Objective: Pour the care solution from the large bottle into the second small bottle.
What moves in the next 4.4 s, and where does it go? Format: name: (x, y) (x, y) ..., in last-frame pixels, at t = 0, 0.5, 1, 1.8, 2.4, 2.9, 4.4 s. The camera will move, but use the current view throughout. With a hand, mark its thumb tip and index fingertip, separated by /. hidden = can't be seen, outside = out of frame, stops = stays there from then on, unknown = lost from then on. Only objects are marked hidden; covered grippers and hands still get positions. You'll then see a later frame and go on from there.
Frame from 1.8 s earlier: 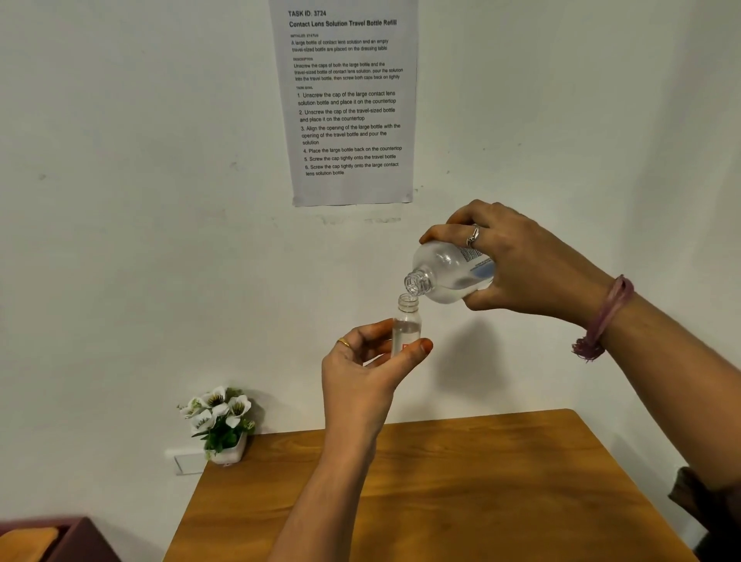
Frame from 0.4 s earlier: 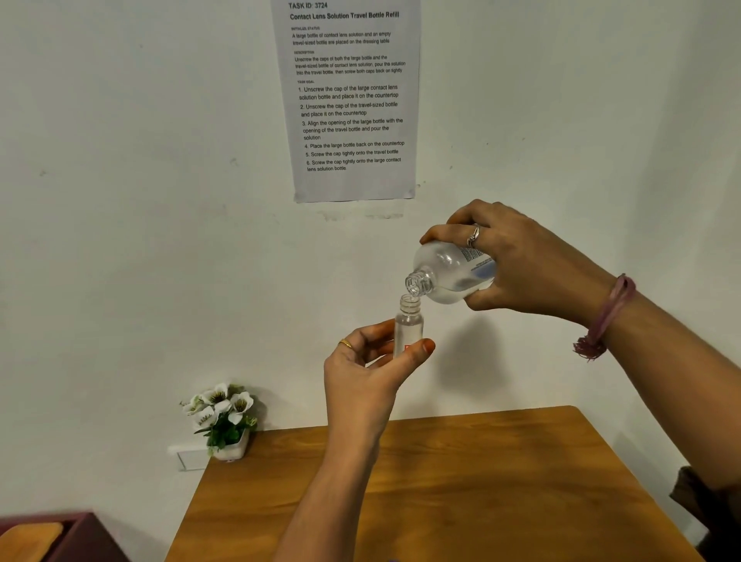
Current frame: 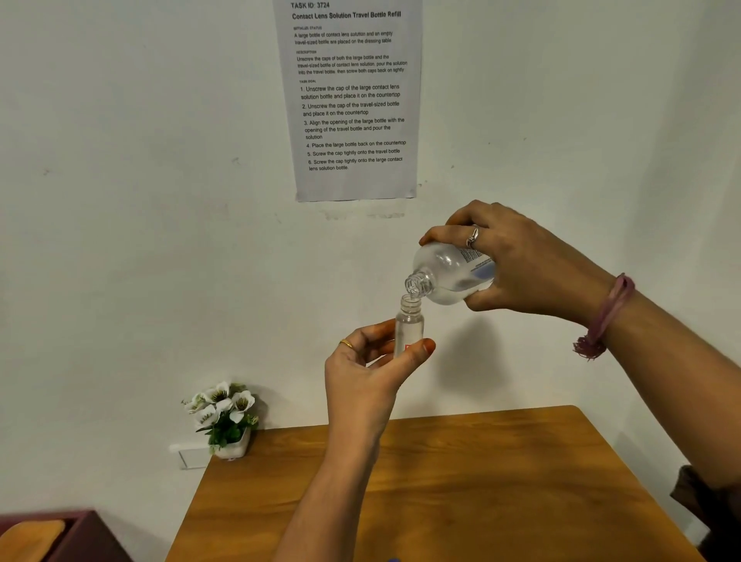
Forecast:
large clear solution bottle: (459, 271) (461, 270) (462, 272) (465, 274) (466, 275) (467, 279) (487, 478)
small clear travel bottle: (410, 327) (412, 324) (414, 327) (417, 329) (419, 329) (419, 333) outside
left hand: (431, 344)/(402, 321) (433, 339)/(403, 318) (435, 341)/(406, 320) (438, 344)/(408, 323) (438, 346)/(409, 325) (441, 349)/(411, 328) outside/(479, 548)
right hand: (465, 294)/(425, 235) (467, 296)/(430, 232) (470, 295)/(430, 236) (472, 296)/(432, 237) (473, 299)/(434, 239) (474, 303)/(435, 241) (481, 508)/(480, 447)

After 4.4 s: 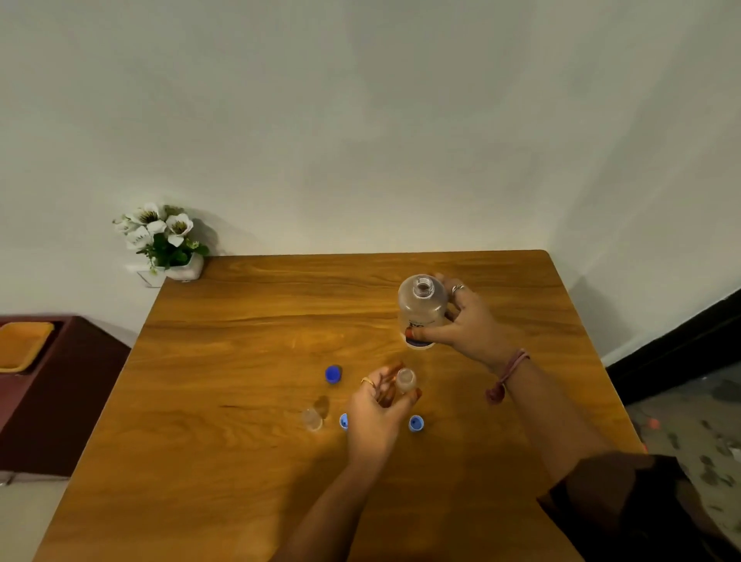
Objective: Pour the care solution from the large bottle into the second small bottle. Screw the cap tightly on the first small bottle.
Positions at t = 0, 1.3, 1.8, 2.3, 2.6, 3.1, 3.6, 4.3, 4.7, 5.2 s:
large clear solution bottle: (421, 309) (386, 342) stops
small clear travel bottle: (404, 384) (392, 420) stops
small clear travel bottle: (311, 419) (311, 419) (311, 419) (311, 419) (311, 418) (316, 381) (324, 240) (342, 4) outside outside
small light blue cap: (344, 421) (344, 421) (344, 421) (344, 421) (342, 416) (345, 366) (354, 218) outside outside outside
left hand: (418, 393)/(403, 365) (403, 432)/(377, 401) (341, 443)/(329, 414) (312, 444)/(294, 396) (317, 428)/(314, 398) (327, 394)/(323, 360) (344, 265)/(323, 229) (378, 35)/outside outside outside
right hand: (409, 335)/(425, 281) (397, 388)/(406, 327) (354, 376)/(342, 363) (344, 429)/(337, 401) (341, 411)/(340, 403) (328, 373)/(333, 359) (342, 235)/(351, 190) outside outside outside

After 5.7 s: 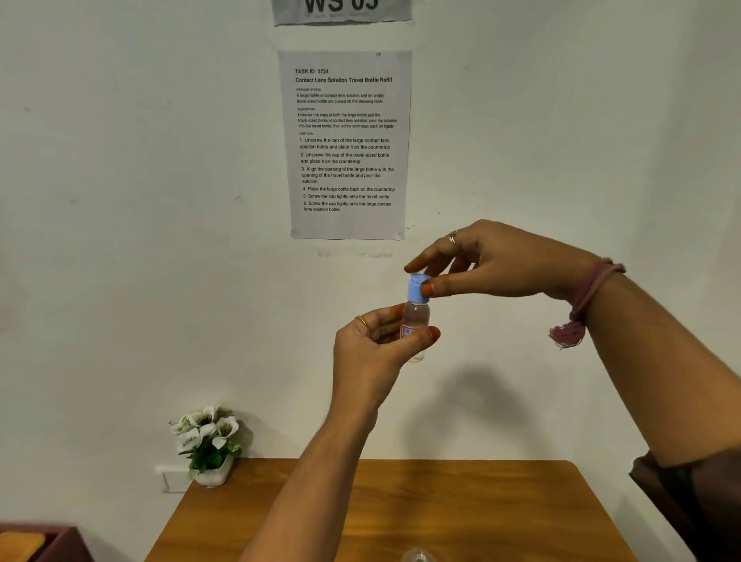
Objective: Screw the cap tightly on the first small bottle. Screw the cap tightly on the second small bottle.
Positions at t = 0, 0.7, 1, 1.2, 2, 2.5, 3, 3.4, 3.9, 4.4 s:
small clear travel bottle: (415, 324) (413, 331) (411, 336) (408, 340) (411, 333) (381, 437) outside outside outside outside
small light blue cap: (418, 289) (415, 299) (414, 307) (408, 311) (413, 305) (381, 413) outside outside outside outside
left hand: (435, 330)/(414, 305) (432, 337)/(409, 312) (430, 341)/(408, 318) (426, 344)/(409, 324) (430, 340)/(400, 318) (403, 448)/(375, 421) outside outside outside outside
right hand: (418, 287)/(404, 270) (411, 290)/(403, 281) (409, 290)/(397, 284) (396, 303)/(404, 298) (403, 294)/(404, 293) (449, 407)/(440, 419) outside outside outside outside

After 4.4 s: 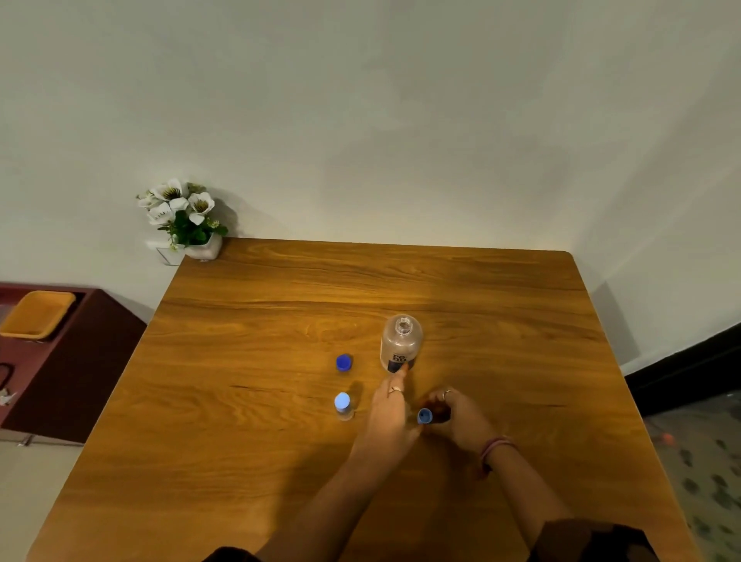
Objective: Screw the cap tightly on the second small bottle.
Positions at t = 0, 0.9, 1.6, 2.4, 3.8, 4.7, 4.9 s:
small clear travel bottle: (407, 405) (420, 390) (472, 161) outside outside (484, 21) (483, 34)
small light blue cap: (425, 416) (446, 395) (529, 133) outside outside outside outside
left hand: (422, 418)/(402, 359) (434, 400)/(419, 373) (496, 187)/(461, 156) (542, 1)/outside (521, 16)/outside (513, 46)/(478, 13) (511, 62)/(478, 29)
right hand: (422, 428)/(421, 404) (445, 408)/(440, 388) (530, 154)/(527, 115) outside outside outside outside

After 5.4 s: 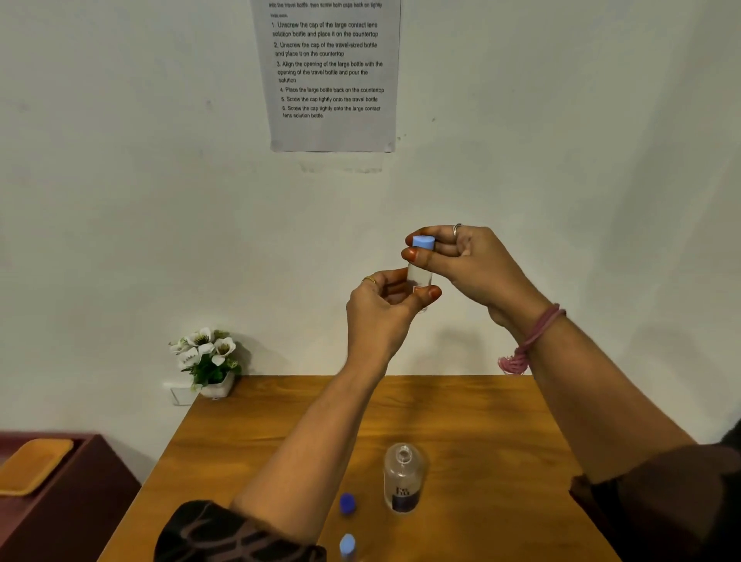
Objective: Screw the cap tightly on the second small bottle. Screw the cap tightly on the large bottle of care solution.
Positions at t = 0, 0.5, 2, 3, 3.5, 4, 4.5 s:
large clear solution bottle: (403, 477) (403, 477) (403, 477) (402, 456) (404, 361) (413, 329) (417, 320)
small clear travel bottle: (419, 275) (415, 449) outside outside hidden hidden hidden
small light blue cap: (423, 246) (414, 423) (389, 551) (389, 551) hidden hidden hidden
dark blue bottle cap: (347, 504) (347, 504) (347, 504) (349, 444) (379, 307) (390, 256) (415, 242)
left hand: (436, 289)/(408, 272) (352, 423)/(340, 397) (324, 492)/(322, 470) (358, 464)/(351, 437) (388, 324)/(379, 293) (398, 274)/(397, 240) (412, 255)/(420, 219)
right hand: (409, 251)/(408, 233) (404, 437)/(403, 410) (418, 507)/(429, 480) (390, 478)/(406, 437) (387, 372)/(409, 329) (390, 338)/(418, 288) (392, 323)/(422, 277)

